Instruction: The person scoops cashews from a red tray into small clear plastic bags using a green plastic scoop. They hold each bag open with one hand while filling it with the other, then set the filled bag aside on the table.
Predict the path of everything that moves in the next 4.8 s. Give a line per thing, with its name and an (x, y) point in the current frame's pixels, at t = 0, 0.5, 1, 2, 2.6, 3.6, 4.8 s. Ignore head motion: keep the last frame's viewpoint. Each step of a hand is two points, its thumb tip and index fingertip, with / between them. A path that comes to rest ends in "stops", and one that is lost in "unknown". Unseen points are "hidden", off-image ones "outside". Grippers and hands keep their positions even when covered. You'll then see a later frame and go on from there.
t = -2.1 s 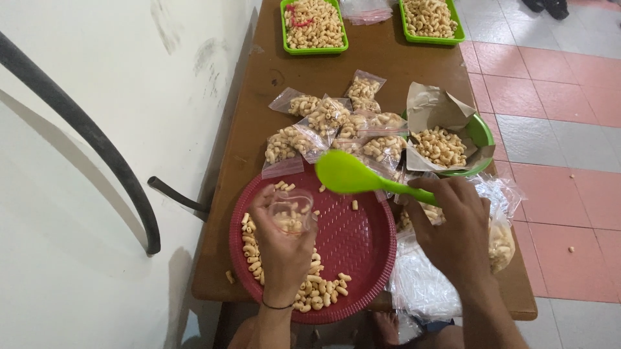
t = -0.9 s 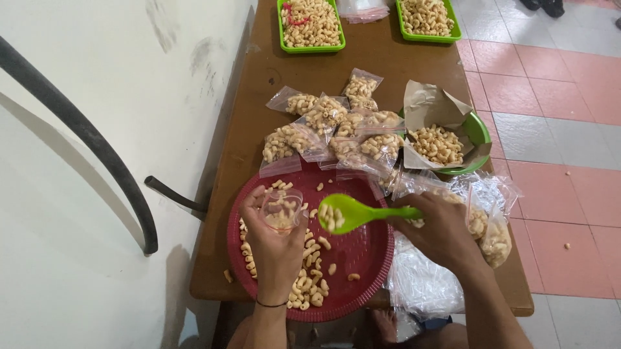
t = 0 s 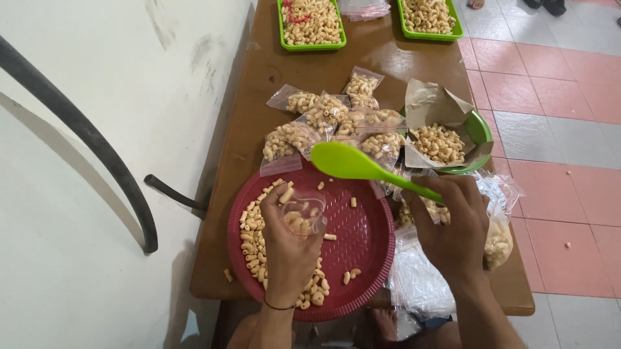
green plastic scoop: (361, 166) (352, 193) (320, 218) (341, 174) (328, 248) (339, 187) (325, 227)
small clear plastic bag: (303, 215) (306, 216) (290, 213) (298, 213) (293, 212) (301, 216) (278, 212)
left hand: (327, 218)/(290, 186) (326, 219)/(273, 180) (315, 216)/(272, 184) (318, 219)/(277, 184) (315, 216)/(274, 187) (322, 225)/(285, 186) (300, 211)/(256, 191)
right hand: (405, 196)/(416, 179) (378, 200)/(377, 194) (357, 218)/(350, 217) (401, 206)/(403, 188) (358, 243)/(354, 246) (390, 212)/(394, 198) (366, 217)/(358, 217)

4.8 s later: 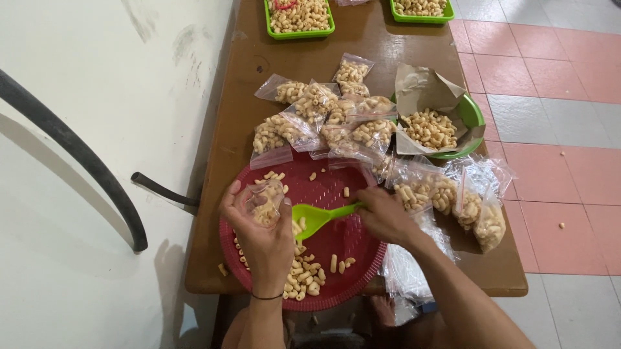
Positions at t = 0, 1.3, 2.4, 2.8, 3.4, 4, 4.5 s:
green plastic scoop: (317, 217) (344, 256) (332, 175) (360, 177) (321, 220) (328, 173) (356, 190)
small clear plastic bag: (265, 205) (275, 206) (292, 210) (288, 207) (281, 206) (289, 208) (286, 207)
left hand: (287, 202)/(241, 184) (296, 213)/(249, 179) (312, 218)/(269, 178) (307, 216)/(261, 179) (301, 212)/(254, 180) (308, 216)/(263, 180) (305, 214)/(259, 181)
right hand: (357, 206)/(350, 206) (376, 248)/(377, 244) (383, 193)/(383, 178) (399, 193)/(399, 181) (346, 224)/(342, 215) (380, 192)/(378, 175) (390, 199)/(386, 185)

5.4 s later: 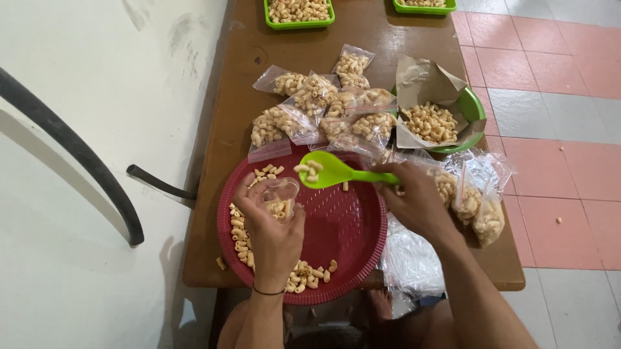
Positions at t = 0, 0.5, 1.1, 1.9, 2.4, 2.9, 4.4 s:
green plastic scoop: (339, 173) (327, 161) (361, 181) (294, 165) (288, 191) (312, 194) (324, 259)
small clear plastic bag: (279, 201) (289, 198) (278, 202) (311, 257) (318, 268) (306, 267) (284, 236)
left hand: (301, 208)/(254, 173) (306, 209)/(260, 176) (291, 207)/(260, 176) (332, 264)/(300, 233) (330, 268)/(312, 244) (322, 267)/(301, 246) (308, 235)/(278, 214)
right hand: (377, 188)/(369, 168) (391, 180)/(387, 164) (400, 185)/(391, 176) (330, 182)/(317, 174) (328, 195)/(317, 186) (358, 192)/(347, 189) (368, 260)/(354, 252)

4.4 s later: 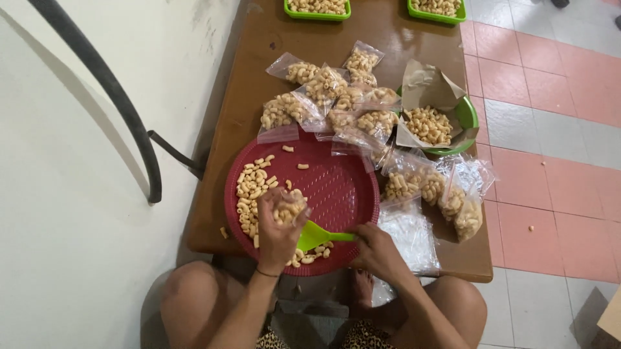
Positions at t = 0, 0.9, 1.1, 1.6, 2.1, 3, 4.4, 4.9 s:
green plastic scoop: (319, 236) (338, 193) (319, 193) (359, 204) (344, 236) (348, 215) (319, 174) (314, 195)
small clear plastic bag: (289, 208) (293, 208) (291, 212) (298, 210) (300, 212) (281, 201) (254, 197) (261, 197)
left hand: (311, 210)/(285, 189) (316, 222)/(290, 186) (315, 223)/(289, 190) (316, 219)/(298, 193) (320, 222)/(303, 197) (300, 205)/(284, 190) (277, 191)/(255, 183) (281, 194)/(255, 184)
right hand: (359, 240)/(347, 232) (395, 213)/(381, 200) (373, 216)/(363, 197) (402, 221)/(397, 207) (381, 238)/(375, 233) (387, 229)/(381, 219) (354, 186)/(347, 177) (349, 204)/(342, 194)

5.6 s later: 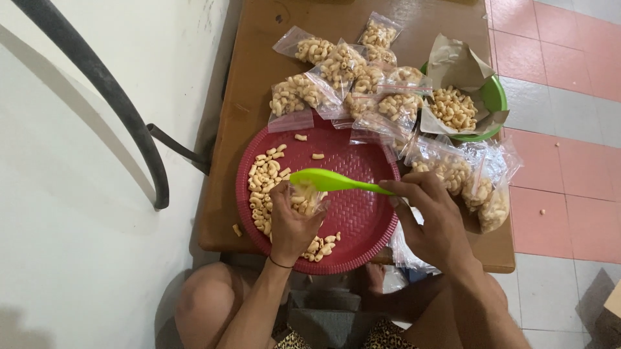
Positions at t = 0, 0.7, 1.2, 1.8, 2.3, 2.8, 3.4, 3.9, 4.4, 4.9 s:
green plastic scoop: (333, 181) (354, 244) (341, 224) (364, 181) (333, 180) (329, 188) (351, 188) (344, 193) (334, 184) (374, 190)
small clear plastic bag: (306, 200) (271, 194) (271, 195) (288, 193) (301, 196) (299, 204) (279, 189) (286, 190) (306, 197) (309, 194)
left hand: (331, 205)/(295, 186) (299, 189)/(263, 177) (300, 190)/(265, 180) (320, 195)/(283, 179) (329, 202)/(290, 182) (327, 203)/(291, 181) (306, 187)/(272, 174) (312, 192)/(282, 179) (332, 204)/(296, 180) (330, 201)/(304, 181)
right hand: (392, 195)/(381, 183) (386, 236)/(383, 236) (379, 224)/(372, 218) (405, 201)/(405, 185) (382, 201)/(380, 190) (377, 208)/(371, 196) (382, 200)/(380, 193) (378, 204)/(375, 194) (387, 204)/(381, 192) (426, 220)/(426, 209)

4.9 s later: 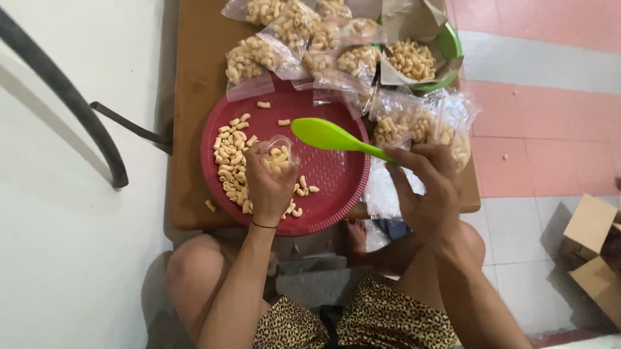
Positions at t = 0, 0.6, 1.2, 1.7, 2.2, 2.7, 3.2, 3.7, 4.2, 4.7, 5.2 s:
green plastic scoop: (337, 139) (361, 163) (364, 157) (364, 158) (363, 156) (368, 156) (368, 155) (365, 154) (367, 155) (350, 168) (319, 187)
small clear plastic bag: (278, 157) (274, 152) (271, 152) (272, 155) (272, 155) (276, 152) (274, 152) (275, 154) (277, 156) (262, 156) (257, 160)
left hand: (299, 161)/(270, 145) (292, 160)/(270, 147) (287, 161)/(265, 148) (288, 159)/(266, 147) (287, 161)/(266, 147) (289, 160)/(269, 146) (287, 159)/(267, 147) (291, 162)/(269, 148) (292, 162)/(269, 149) (283, 155)/(257, 144) (279, 161)/(247, 146)
right hand: (389, 161)/(387, 149) (405, 184)/(408, 174) (406, 178)/(408, 167) (407, 177)/(407, 167) (406, 176)/(407, 168) (412, 179)/(413, 171) (410, 179)/(412, 170) (408, 176)/(408, 167) (408, 177)/(409, 168) (380, 177)/(380, 170) (346, 191)/(344, 182)

